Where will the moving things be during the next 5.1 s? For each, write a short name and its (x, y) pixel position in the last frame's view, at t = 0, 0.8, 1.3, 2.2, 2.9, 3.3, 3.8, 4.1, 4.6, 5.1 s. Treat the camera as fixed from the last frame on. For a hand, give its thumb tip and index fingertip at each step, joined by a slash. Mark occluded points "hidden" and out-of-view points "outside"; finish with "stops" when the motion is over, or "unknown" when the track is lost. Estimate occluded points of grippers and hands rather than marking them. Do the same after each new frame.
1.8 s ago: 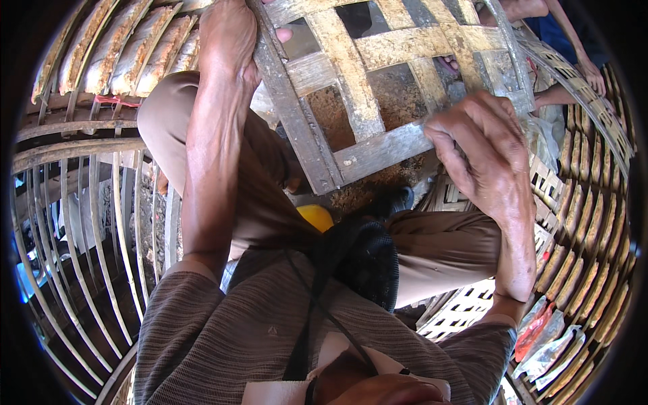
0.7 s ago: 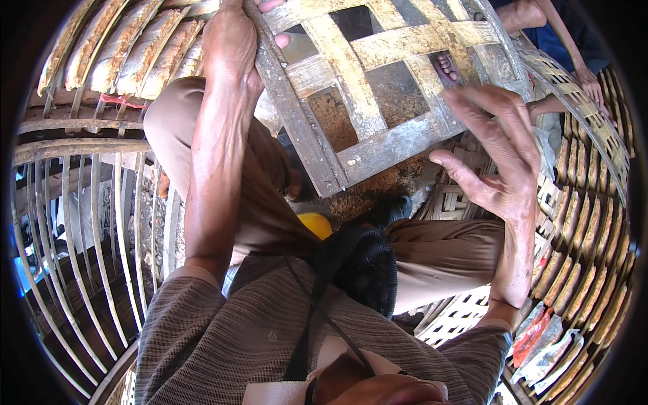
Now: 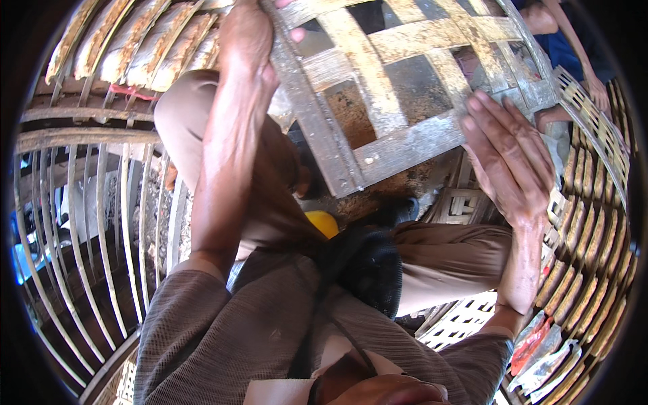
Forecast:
woven bamboo tray: (400, 43) (412, 54) (412, 60) (414, 58) (407, 59) (408, 58) (415, 56) (412, 57) (420, 54) (421, 52)
left hand: outside outside outside outside outside outside outside outside/(336, 1) outside/(348, 13) outside/(360, 20)
right hand: (454, 145)/(478, 135) (390, 210)/(384, 197) (380, 209)/(388, 198) (368, 212)/(366, 152) (365, 229)/(379, 201) (366, 229)/(375, 199) (364, 213)/(374, 160) (377, 184)/(392, 151) (369, 169)/(365, 94) (369, 164)/(368, 101)

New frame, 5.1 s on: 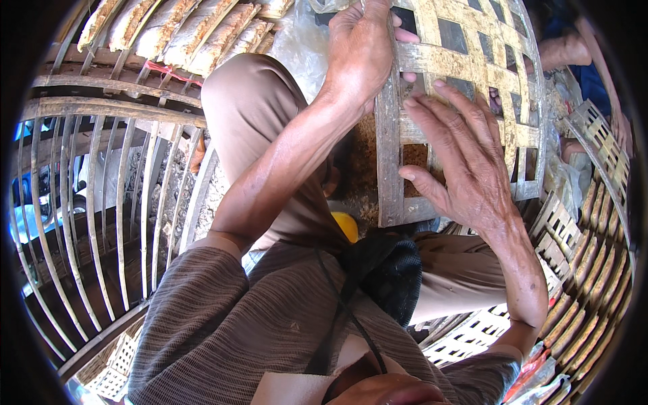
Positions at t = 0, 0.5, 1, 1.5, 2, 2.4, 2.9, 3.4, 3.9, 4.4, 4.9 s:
woven bamboo tray: (466, 73) (475, 79) (471, 79) (443, 48) (453, 28) (441, 10) (446, 15) (500, 21) (499, 12) outside (497, 24)
left hand: outside/(409, 32) outside/(418, 39) outside/(405, 27) outside outside outside outside outside outside outside outside
right hand: (403, 175)/(410, 113) (423, 128)/(424, 119) (418, 141)/(432, 143) (555, 111)/(539, 105) (569, 110)/(548, 111) (578, 109)/(557, 102) (572, 112)/(547, 104) (589, 123)/(567, 120) (590, 130)/(571, 128) (580, 125)/(561, 123) (581, 119)/(564, 113)

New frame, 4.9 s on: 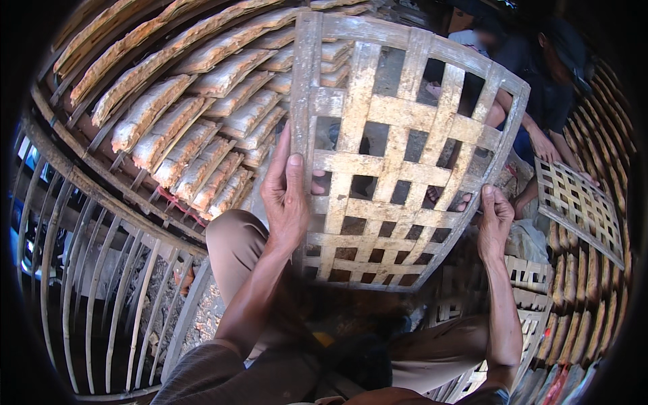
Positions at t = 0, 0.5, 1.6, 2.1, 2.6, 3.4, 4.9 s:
woven bamboo tray: (395, 162) (394, 178) (406, 194) (408, 200) (405, 198) (426, 204) (413, 194)
left hand: (296, 156)/(285, 125) (292, 159)/(315, 177) (302, 178)/(316, 193) (317, 194)/(330, 199) (313, 180)/(327, 191) (292, 174)/(311, 191) (296, 187)/(314, 198)
right hand: (486, 187)/(472, 191) (500, 182)/(479, 189) (510, 179)/(515, 176) (523, 183)/(528, 175) (573, 170)/(559, 171) (540, 172)/(519, 164) (525, 179)/(548, 161)

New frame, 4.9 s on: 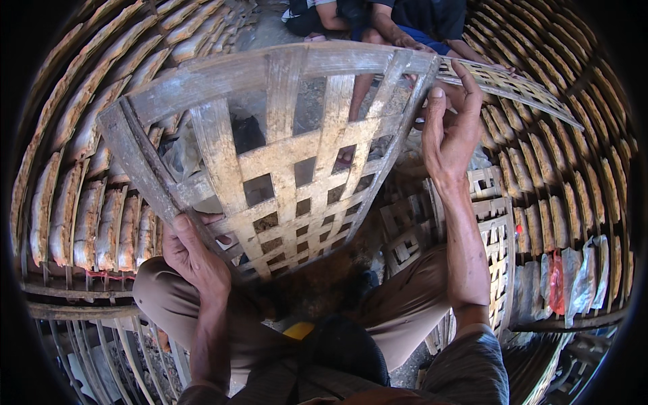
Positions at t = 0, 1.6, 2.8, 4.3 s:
woven bamboo tray: (289, 167) (294, 205) (297, 208) (287, 207)
left hand: (172, 218)/(199, 216) (345, 66)/(301, 74) (308, 125)/(285, 124) (302, 116)/(295, 128)
right hand: (429, 94)/(451, 65) (380, 129)/(367, 156) (346, 148)/(347, 169) (352, 141)/(350, 167)

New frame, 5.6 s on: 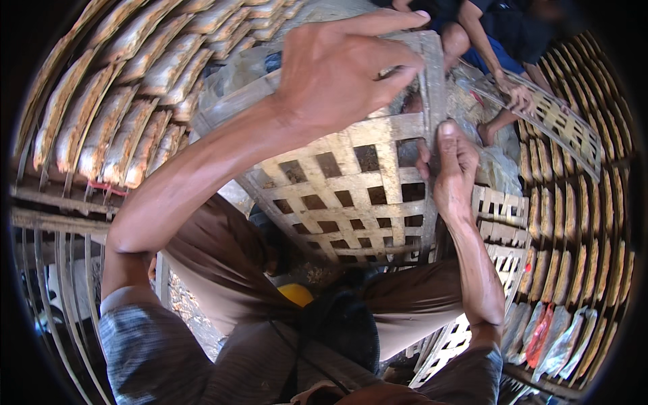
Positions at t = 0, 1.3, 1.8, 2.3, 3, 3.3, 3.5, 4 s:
woven bamboo tray: (339, 167) (454, 271) (379, 170) (378, 140) (408, 121) (402, 128) (372, 140) (343, 152)
right hand: (448, 124)/(428, 143) (459, 115)/(441, 123) (460, 111)/(436, 131) (490, 113)/(472, 115) (477, 110)/(461, 107) (464, 107)/(447, 116) (433, 122)/(431, 123) (422, 138)/(429, 136)

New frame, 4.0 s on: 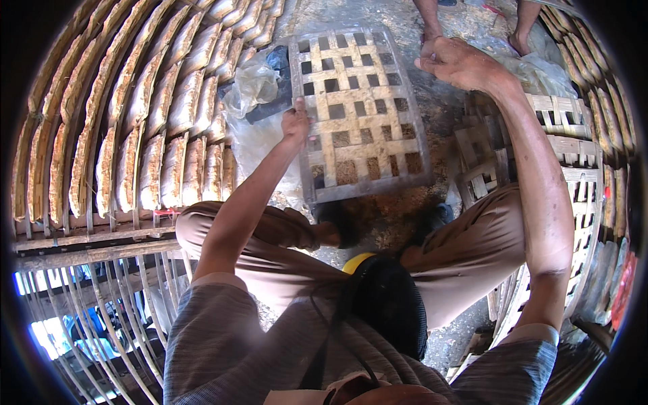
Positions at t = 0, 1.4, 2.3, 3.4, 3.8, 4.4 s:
woven bamboo tray: (356, 111) (380, 122) stops
black plastic sheet: (273, 86) (273, 86) hidden (225, 164) (205, 149) (295, 123)
clear plastic sheet: (251, 89) (253, 88) (268, 130) (268, 121) stops
left hand: (302, 95)/(307, 111) (301, 95)/(289, 87) (216, 118)/(217, 116) (201, 165)/(199, 158) (193, 103)/(192, 87) (226, 126)/(222, 111)
right hand: (417, 65)/(431, 61) (412, 87)/(421, 82) (408, 84)/(421, 80) (416, 89)/(422, 75) (375, 83)/(372, 55) (351, 44)/(356, 46)

